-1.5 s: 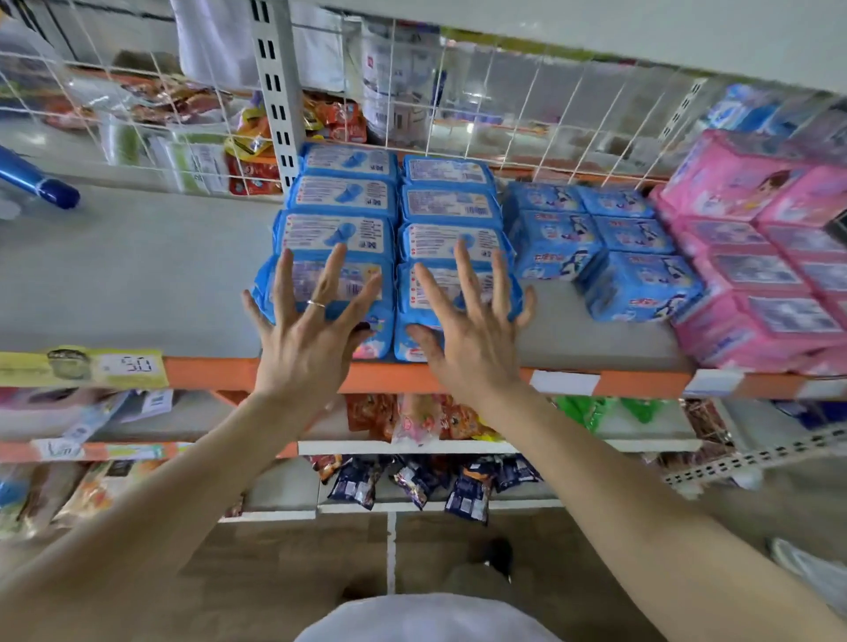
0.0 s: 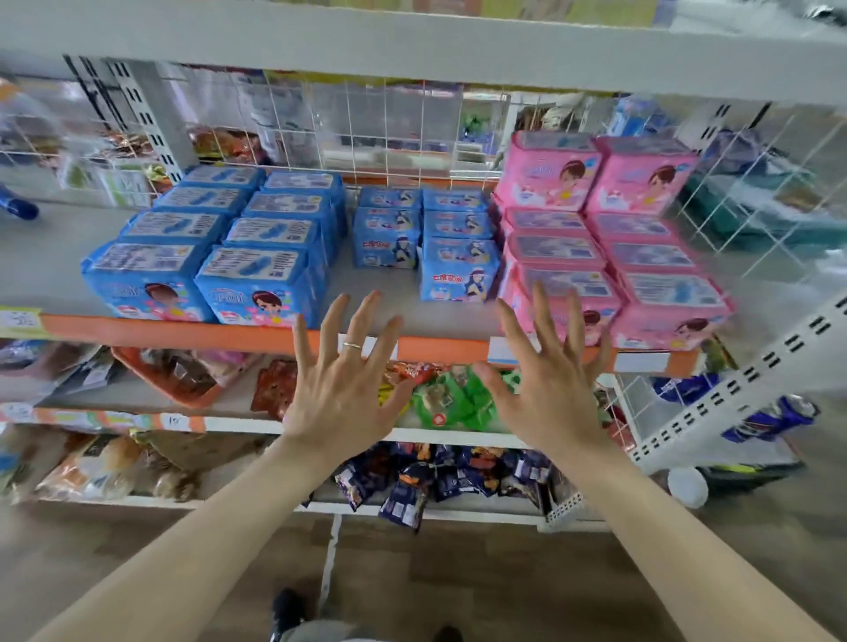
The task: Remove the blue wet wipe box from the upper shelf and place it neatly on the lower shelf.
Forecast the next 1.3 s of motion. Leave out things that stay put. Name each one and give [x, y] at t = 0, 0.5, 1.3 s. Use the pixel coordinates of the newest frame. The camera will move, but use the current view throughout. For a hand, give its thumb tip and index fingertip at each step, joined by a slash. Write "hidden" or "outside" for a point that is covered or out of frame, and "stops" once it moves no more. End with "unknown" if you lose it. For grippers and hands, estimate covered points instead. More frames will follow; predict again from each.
left hand: [414, 377]/[392, 324] [552, 334]/[521, 253] [462, 285]/[449, 249]
right hand: [477, 361]/[500, 301] [623, 309]/[693, 258] [547, 293]/[564, 241]

